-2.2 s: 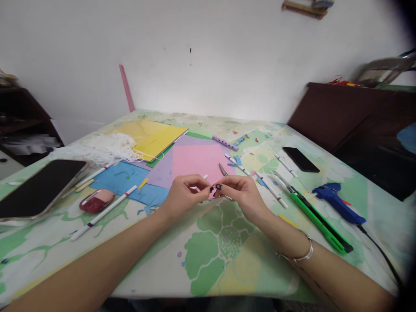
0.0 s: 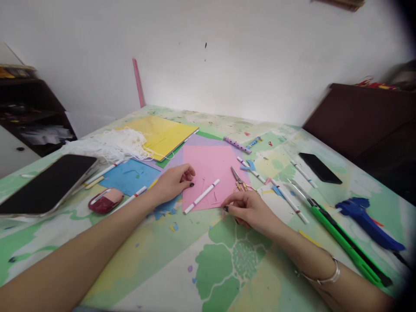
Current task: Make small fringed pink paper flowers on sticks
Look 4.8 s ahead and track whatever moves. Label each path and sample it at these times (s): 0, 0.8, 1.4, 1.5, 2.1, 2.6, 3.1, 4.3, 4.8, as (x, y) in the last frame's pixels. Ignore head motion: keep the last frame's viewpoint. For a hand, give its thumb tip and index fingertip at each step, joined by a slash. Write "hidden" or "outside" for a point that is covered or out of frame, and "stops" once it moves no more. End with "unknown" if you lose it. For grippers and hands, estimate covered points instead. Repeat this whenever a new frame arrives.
small pink paper piece: hidden hidden (222, 199) (222, 199) (221, 201) (220, 203) (220, 203) (214, 198) (221, 212)
left hand: (193, 182)/(194, 179) (213, 184)/(211, 190) (222, 197)/(222, 201) (222, 198)/(222, 201) (220, 199)/(221, 200) (218, 202)/(221, 200) (220, 201)/(220, 201) (212, 198)/(214, 196) (214, 211)/(219, 211)
right hand: (228, 210)/(223, 210) (231, 197)/(226, 192) (228, 202)/(221, 198) (228, 203)/(222, 198) (228, 202)/(222, 201) (227, 202)/(221, 205) (224, 202)/(220, 203) (236, 193)/(233, 192) unknown

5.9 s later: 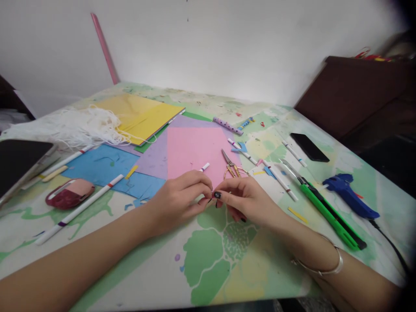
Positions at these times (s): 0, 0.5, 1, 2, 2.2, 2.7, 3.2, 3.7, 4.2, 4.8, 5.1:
small pink paper piece: (213, 196) (215, 196) (215, 194) (213, 194) (213, 192) (210, 195) (210, 189) (212, 190) (211, 188) (211, 187) (212, 191)
left hand: (207, 196)/(211, 202) (208, 206)/(214, 206) (207, 205)/(212, 207) (208, 195)/(211, 198) (207, 194)/(208, 198) (203, 188)/(205, 190) (204, 186)/(204, 188) (209, 187)/(209, 191) (208, 189)/(207, 193) (207, 186)/(208, 189) (210, 191)/(211, 195)
right hand: (215, 194)/(212, 201) (214, 200)/(215, 207) (218, 193)/(217, 198) (217, 193)/(218, 197) (220, 187)/(218, 191) (221, 198)/(210, 196) (220, 195)/(215, 195) (221, 192)/(219, 189) (220, 193)/(224, 183) (222, 194)/(219, 180) (223, 193)/(218, 191)

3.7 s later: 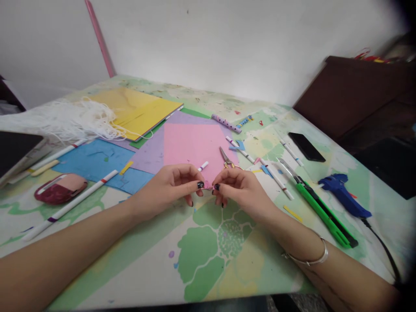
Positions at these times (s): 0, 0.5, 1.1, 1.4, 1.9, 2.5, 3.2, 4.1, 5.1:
left hand: (205, 184)/(205, 188) (204, 186)/(203, 190) (203, 183)/(204, 186) (206, 188)/(206, 192) (209, 192)/(208, 196) (207, 186)/(206, 189) (209, 181)/(207, 183) (206, 183)/(206, 187) (197, 181)/(201, 185)
right hand: (217, 189)/(216, 186) (216, 190)/(220, 180) (218, 191)/(216, 177) (220, 191)/(214, 188) (217, 192)/(212, 193) (219, 187)/(212, 186) (220, 181)/(211, 182) (218, 183)/(214, 182) (231, 178)/(222, 177)

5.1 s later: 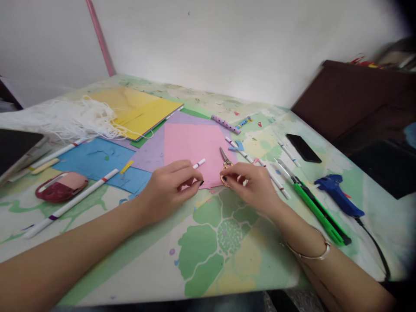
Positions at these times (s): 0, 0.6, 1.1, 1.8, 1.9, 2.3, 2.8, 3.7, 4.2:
blue hot glue gun: (337, 193) (336, 184) (337, 189) (375, 184) (409, 179) (394, 205) (313, 251) (303, 248) (302, 246)
small pink paper piece: (205, 185) (213, 203) (217, 205) (210, 207) (210, 210) (211, 211) stops
left hand: (198, 180)/(202, 184) (203, 213)/(214, 213) (193, 217)/(211, 214) (189, 216)/(201, 216) (188, 218)/(200, 216) (191, 216)/(202, 219) (197, 212)/(205, 222) stops
right hand: (230, 178)/(221, 177) (324, 192)/(324, 189) (345, 204)/(356, 199) (364, 192)/(381, 196) (387, 191)/(412, 188) (369, 215)/(340, 215) (322, 277)/(290, 276) (304, 273)/(278, 270) (299, 265)/(280, 270)

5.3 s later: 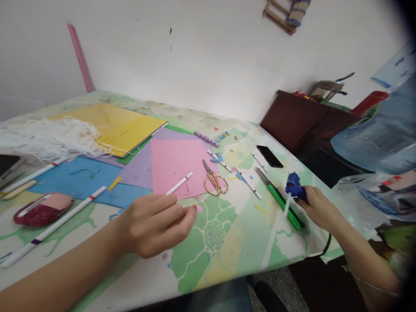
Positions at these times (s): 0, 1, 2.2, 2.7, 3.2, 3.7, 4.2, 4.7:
blue hot glue gun: (296, 187) (297, 197) stops
small pink paper piece: (199, 208) (195, 196) (183, 174) (183, 177) stops
tiny pink paper scrap: (233, 169) (232, 169) (177, 167) (185, 170) (181, 174) stops
left hand: (186, 215)/(193, 219) (185, 198)/(194, 200) (177, 178)/(181, 179) (181, 177)/(181, 179) (179, 176)/(176, 179) (179, 177)/(176, 181) (180, 179)/(178, 182) (179, 178)/(180, 183)
right hand: (296, 196)/(297, 193) (237, 170)/(234, 172) (198, 171)/(195, 170) (200, 176)/(198, 175) (197, 179)/(196, 178) (196, 182)/(195, 181) (196, 183)/(195, 181) (200, 178)/(200, 177)

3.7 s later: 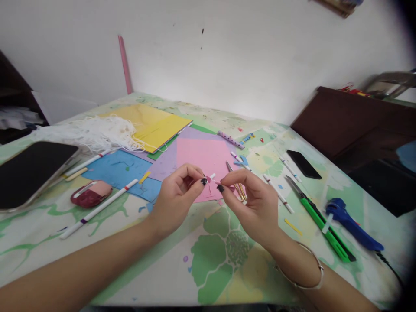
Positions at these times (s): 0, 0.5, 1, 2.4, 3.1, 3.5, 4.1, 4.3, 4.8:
small pink paper piece: (207, 179) (208, 181) (208, 180) (210, 185) (213, 187) (214, 188) (216, 191) (217, 193) (217, 196)
left hand: (206, 180)/(203, 183) (208, 182)/(205, 185) (207, 181)/(207, 187) (210, 181)/(208, 178) (213, 186)/(209, 182) (211, 188)/(212, 186) (211, 190)/(220, 192) (213, 190)/(220, 195) (213, 194)/(220, 200)
right hand: (225, 188)/(224, 186) (225, 188)/(224, 187) (229, 184)/(229, 182) (229, 187)/(221, 182) (215, 193)/(215, 186) (218, 192)/(219, 189) (225, 195)/(220, 198) (226, 196)/(220, 200) (227, 197)/(221, 204)

